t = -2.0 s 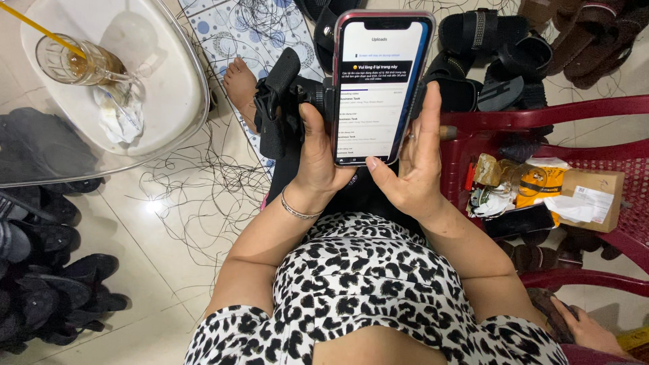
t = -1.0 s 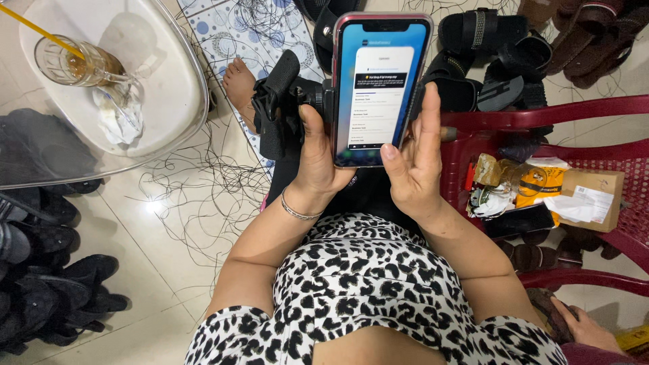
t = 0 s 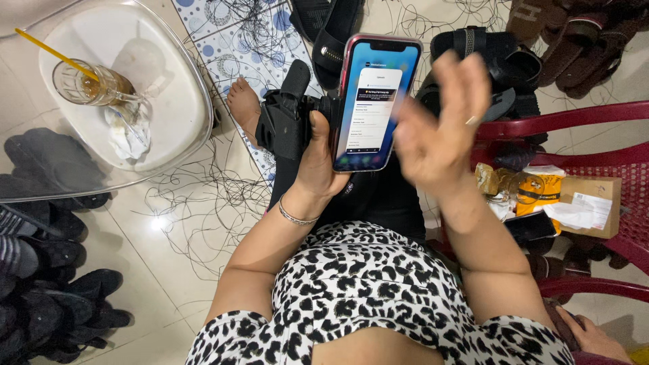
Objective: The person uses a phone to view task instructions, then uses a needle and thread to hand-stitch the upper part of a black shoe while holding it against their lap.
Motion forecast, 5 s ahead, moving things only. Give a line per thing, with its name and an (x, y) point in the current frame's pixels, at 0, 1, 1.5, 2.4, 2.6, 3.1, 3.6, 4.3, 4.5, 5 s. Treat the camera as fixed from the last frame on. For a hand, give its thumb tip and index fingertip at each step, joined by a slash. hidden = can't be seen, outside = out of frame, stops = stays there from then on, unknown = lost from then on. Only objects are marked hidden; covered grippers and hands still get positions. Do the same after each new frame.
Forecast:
smartphone in a black strap mount: (373, 104) (366, 92) (373, 81) (380, 88) (375, 88) (377, 86) (358, 11) (363, 18) (361, 18) (344, 32)
left hand: (317, 115)/(372, 101) (303, 104)/(369, 87) (314, 90)/(374, 73) (317, 98)/(375, 84) (314, 96)/(369, 80) (310, 87)/(377, 76) (296, 25)/(356, 4) (306, 36)/(348, 11) (306, 34)/(358, 13) (291, 41)/(335, 18)
right hand: (402, 125)/(442, 67) (487, 112)/(505, 73) (619, 127)/(619, 97) (417, 149)/(407, 127) (423, 149)/(414, 128) (453, 121)/(445, 98) (380, 154)/(403, 129) (373, 151)/(397, 124) stops

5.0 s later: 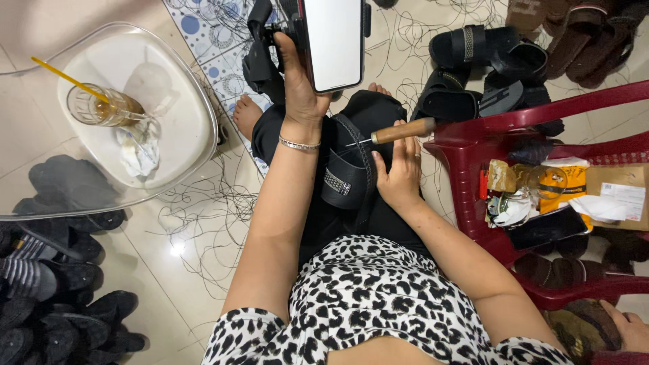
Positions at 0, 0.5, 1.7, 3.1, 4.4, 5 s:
left hand: (281, 41)/(324, 16) (270, 50)/(320, 26) (282, 40)/(309, 15) (277, 44)/(314, 19) stops

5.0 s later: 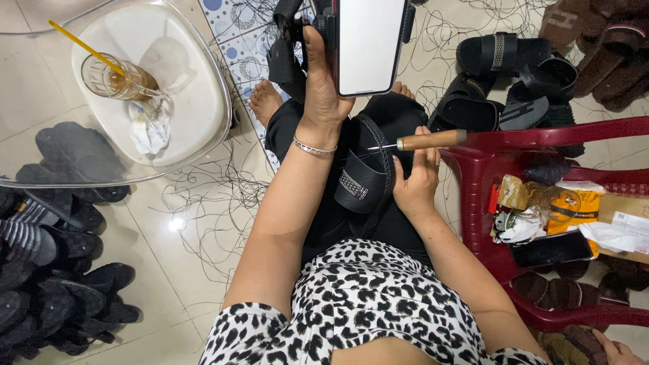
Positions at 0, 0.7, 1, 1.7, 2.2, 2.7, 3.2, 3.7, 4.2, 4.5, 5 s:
smartphone in a black strap mount: (369, 31) (369, 32) (369, 32) (368, 32) (367, 32) (372, 31) (383, 29) (380, 29) (376, 28) (377, 28) (372, 24)
left hand: (308, 35)/(351, 10) (308, 34)/(353, 10) (308, 35)/(351, 7) (308, 35)/(353, 8) (308, 35)/(350, 7) (313, 32)/(358, 11) (325, 35)/(368, 20) (322, 33)/(371, 16) (318, 32)/(359, 12) (318, 30)/(364, 15) (314, 34)/(364, 13)
right hand: (396, 157)/(418, 132) (395, 156)/(419, 131) (396, 157)/(419, 131) (397, 157)/(418, 131) (397, 156)/(419, 131) (512, 113)/(512, 85) (381, 78)/(376, 40) (390, 78)/(388, 42) (501, 93)/(494, 82) (406, 144)/(414, 120) (404, 142)/(414, 120)

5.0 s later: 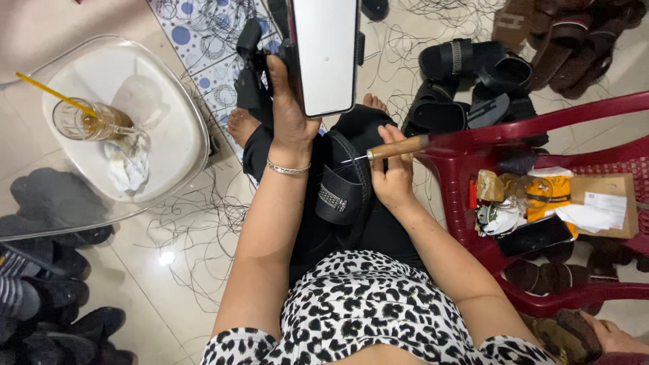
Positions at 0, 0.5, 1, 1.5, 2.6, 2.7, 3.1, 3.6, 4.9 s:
left hand: (272, 63)/(317, 39) (270, 64)/(314, 37) (267, 63)/(307, 37) (267, 62)/(306, 38) (268, 62)/(309, 36) (270, 63)/(313, 36) (271, 63)/(311, 36) (271, 63)/(311, 39) (287, 54)/(306, 48)

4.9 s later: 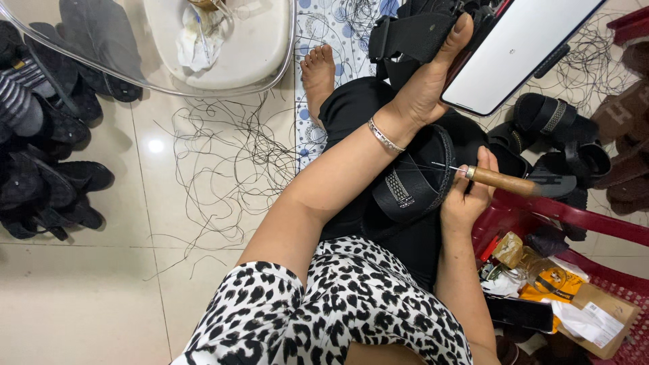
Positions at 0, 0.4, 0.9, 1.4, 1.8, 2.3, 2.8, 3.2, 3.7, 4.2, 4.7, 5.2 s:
smartphone in a black strap mount: (517, 43) (518, 44) (508, 49) (508, 51) (509, 54) (505, 57) (503, 58) (500, 55) (497, 58) (502, 58) (500, 53) (503, 44)
left hand: (465, 26)/(486, 30) (465, 25)/(502, 33) (461, 24)/(509, 29) (459, 31)/(509, 28) (460, 33)/(509, 36) (459, 35)/(506, 41) (460, 35)/(508, 43) (456, 35)/(501, 40) (451, 37)/(496, 50) (457, 34)/(501, 37) (457, 25)/(505, 31) (454, 18)/(505, 27)
right hand: (467, 167)/(483, 150) (466, 167)/(483, 149) (465, 168)/(483, 150) (471, 167)/(478, 151) (595, 178)/(636, 159) (498, 111)/(542, 60) (490, 104)/(536, 52) (487, 105)/(527, 53) (498, 101)/(545, 51) (551, 136)/(601, 103) (472, 168)/(508, 118) (572, 146)/(556, 133)

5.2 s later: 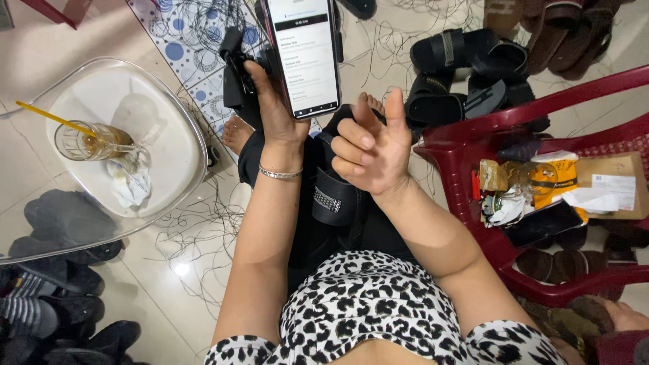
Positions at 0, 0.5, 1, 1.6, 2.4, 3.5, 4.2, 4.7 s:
smartphone in a black strap mount: (303, 56) (305, 57) (311, 61) (325, 63) (323, 59) (301, 50) (303, 50) (322, 52)
left hand: (250, 65)/(298, 43) (255, 66)/(295, 40) (260, 67)/(303, 44) (274, 69)/(313, 45) (273, 68)/(315, 47) (251, 70)/(289, 49) (252, 68)/(302, 40) (267, 64)/(301, 37)
right hand: (398, 93)/(359, 101) (302, 265)/(307, 271) (302, 258)/(284, 258) (354, 75)/(341, 41) (363, 85)/(348, 51) (421, 96)/(396, 126) (505, 67)/(470, 54) (393, 52)/(397, 13)

